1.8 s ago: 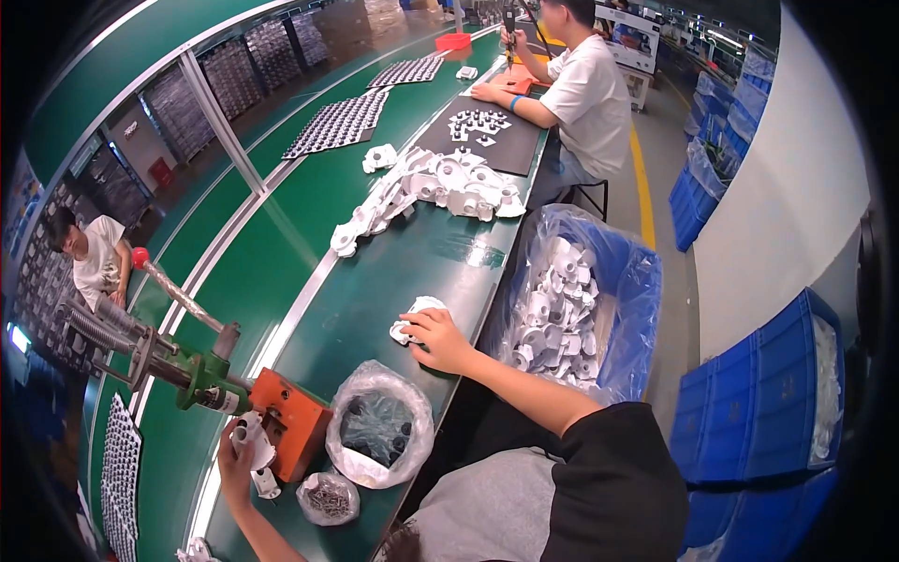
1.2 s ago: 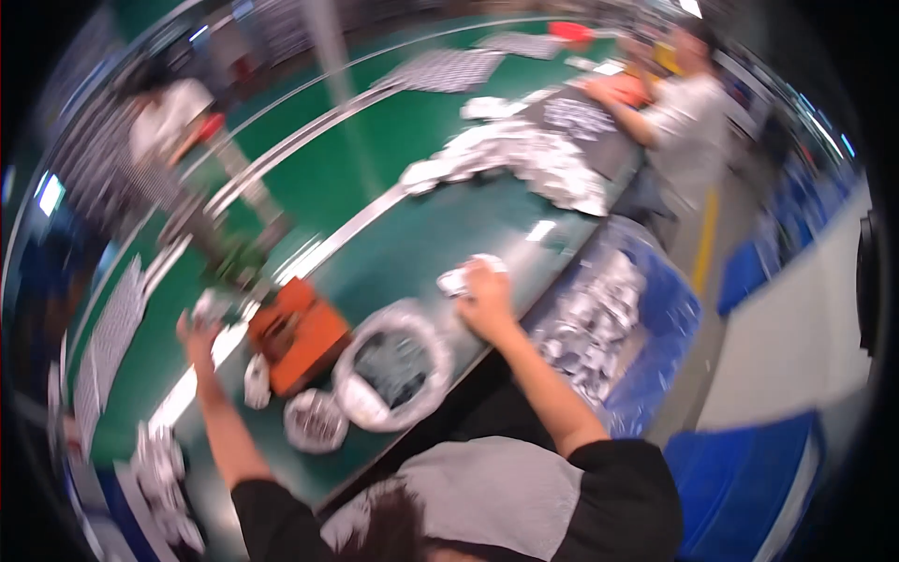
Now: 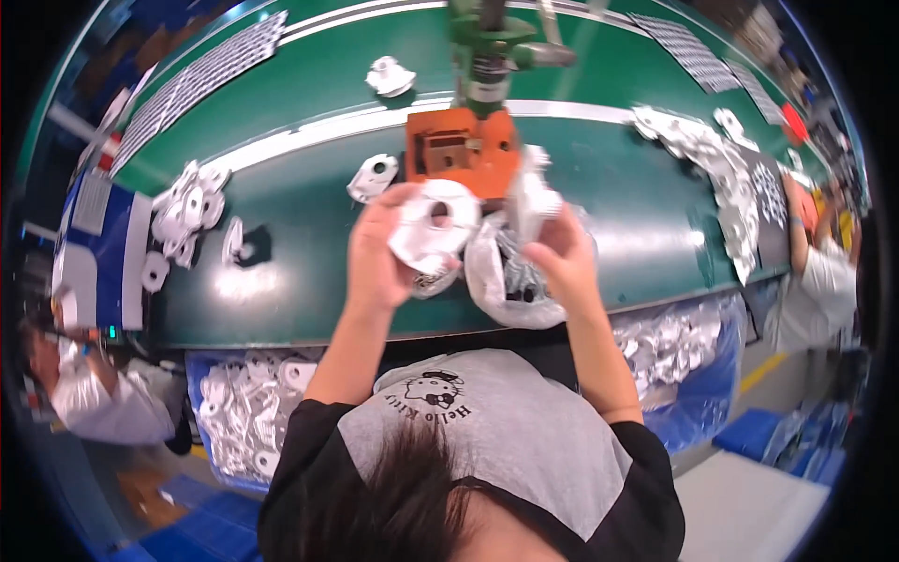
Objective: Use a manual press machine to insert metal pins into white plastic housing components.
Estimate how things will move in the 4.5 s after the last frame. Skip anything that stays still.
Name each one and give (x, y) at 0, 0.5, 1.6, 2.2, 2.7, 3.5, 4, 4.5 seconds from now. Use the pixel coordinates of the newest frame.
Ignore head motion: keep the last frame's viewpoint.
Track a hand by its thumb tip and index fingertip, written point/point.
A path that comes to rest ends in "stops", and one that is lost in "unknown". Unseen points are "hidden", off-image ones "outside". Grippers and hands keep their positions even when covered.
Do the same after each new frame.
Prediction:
white plastic housing body: (531, 197) (491, 237) (523, 195) (441, 129) (441, 135) (441, 144) (427, 152) (441, 143)
white plastic cover with round hole: (433, 225) (480, 224) (513, 188) (436, 132) (439, 137) (437, 145) (422, 153) (437, 141)
small black ring: hidden hidden hidden hidden hidden hidden (519, 168) (553, 184)
left hand: (385, 203)/(408, 189) (478, 228)/(472, 200) (496, 194)/(502, 185) (417, 136)/(417, 126) (420, 154)/(419, 145) (422, 170)/(421, 161) (411, 183)/(414, 168) (424, 163)/(432, 146)
right hand: (522, 248)/(533, 188) (472, 278)/(513, 220) (504, 238)/(560, 179) (477, 233)/(480, 221) (482, 233)/(479, 225) (521, 225)/(520, 216) (527, 173)/(526, 163) (557, 184)/(554, 176)

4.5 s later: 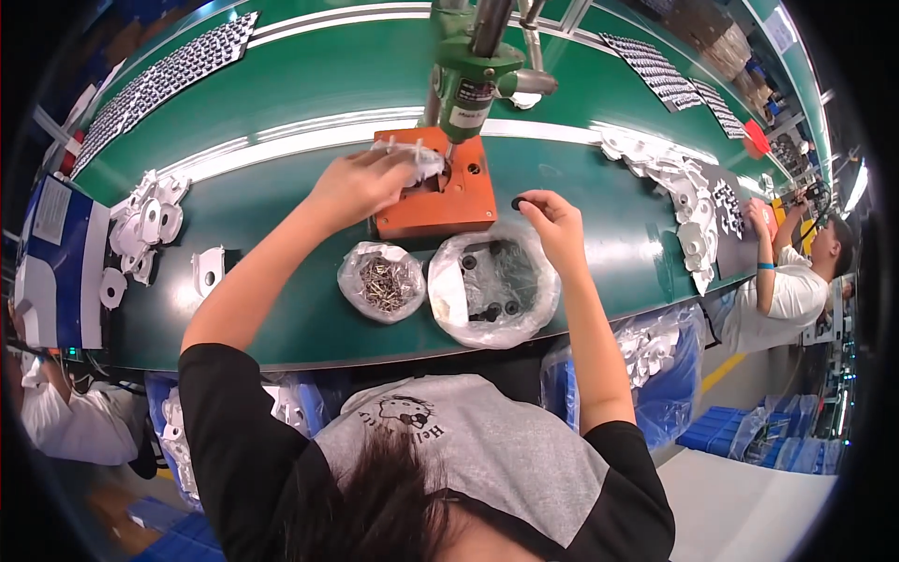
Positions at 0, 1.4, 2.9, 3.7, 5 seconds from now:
white plastic housing body: (412, 162) (437, 170) stops
small black ring: (518, 204) (451, 167) stops
left hand: (393, 181)/(403, 165) (416, 172)/(412, 143) (443, 233)/(432, 184) stops
right hand: (523, 205)/(520, 197) (447, 183)/(458, 165) (480, 171)/(486, 166) (477, 156)/(469, 145) (460, 158)/(458, 149)

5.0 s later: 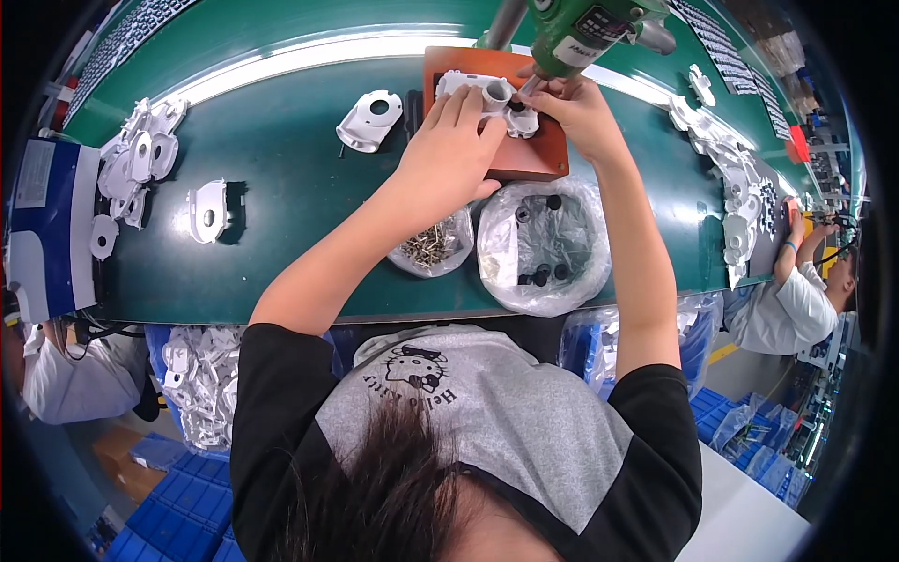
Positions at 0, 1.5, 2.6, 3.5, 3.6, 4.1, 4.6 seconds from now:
white plastic housing body: (492, 103) (541, 87) (469, 50) outside stops
white plastic cover with round hole: (208, 211) (208, 211) (208, 211) (208, 211) (208, 211) (276, 172) (556, 214)
white plastic housing body: hidden hidden (697, 116) (674, 94) (679, 97) (649, 167) (604, 250)
small black ring: (517, 103) (544, 102) hidden hidden hidden hidden hidden
press lever with red knob: hidden (725, 162) outside stops
left hand: (490, 178)/(489, 124) (497, 160)/(506, 117) (408, 45)/(404, 40) (341, 141)/(320, 99) (322, 141)/(295, 100) (277, 161)/(269, 132) (518, 178)/(559, 181)
right hand: (526, 94)/(523, 82) (744, 266)/(728, 259) (666, 107)/(664, 94) (647, 103)/(663, 85) (646, 102)/(662, 84) (673, 179)/(673, 159) (616, 262)/(631, 223)

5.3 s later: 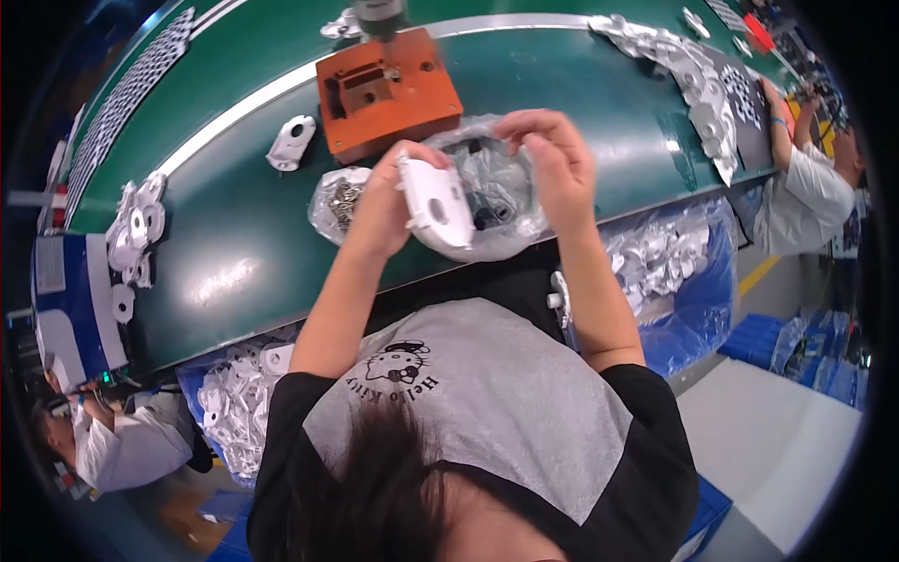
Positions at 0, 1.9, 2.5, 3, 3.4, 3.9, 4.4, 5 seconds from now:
white plastic cover with round hole: (437, 207) (277, 203) (307, 183) (452, 230) (456, 222) (375, 125) hidden hidden
white plastic housing body: hidden hidden (683, 102) (464, 215) (463, 212) (386, 113) (379, 79) (379, 82)
small black ring: hidden hidden hidden hidden hidden hidden (477, 221) (484, 175)
left hand: (425, 167)/(433, 154) (282, 218)/(262, 179) (260, 179)/(302, 150) (430, 153)/(474, 150) (427, 170)/(444, 176) (341, 103)/(338, 108) (347, 70)/(339, 61) (373, 101)/(354, 74)
right hand: (536, 136)/(514, 125) (682, 185)/(669, 140) (693, 114)/(702, 98) (495, 210)/(455, 206) (500, 198)/(454, 194) (483, 182)/(479, 145) (482, 225)/(484, 216) (489, 173)/(483, 166)

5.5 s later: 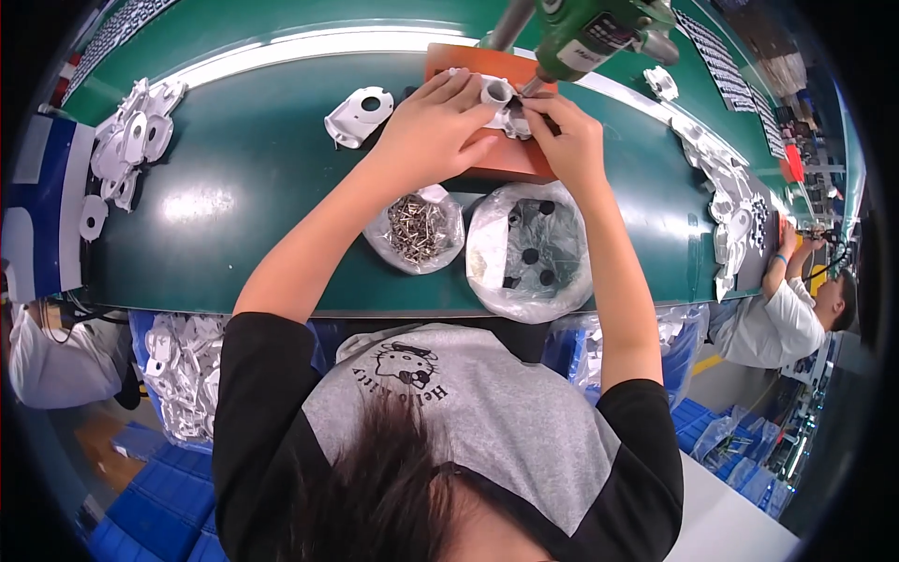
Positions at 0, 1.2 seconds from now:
left hand: (490, 136)/(477, 116) (473, 124)/(478, 109)
right hand: (527, 111)/(529, 102) (521, 134)/(518, 116)

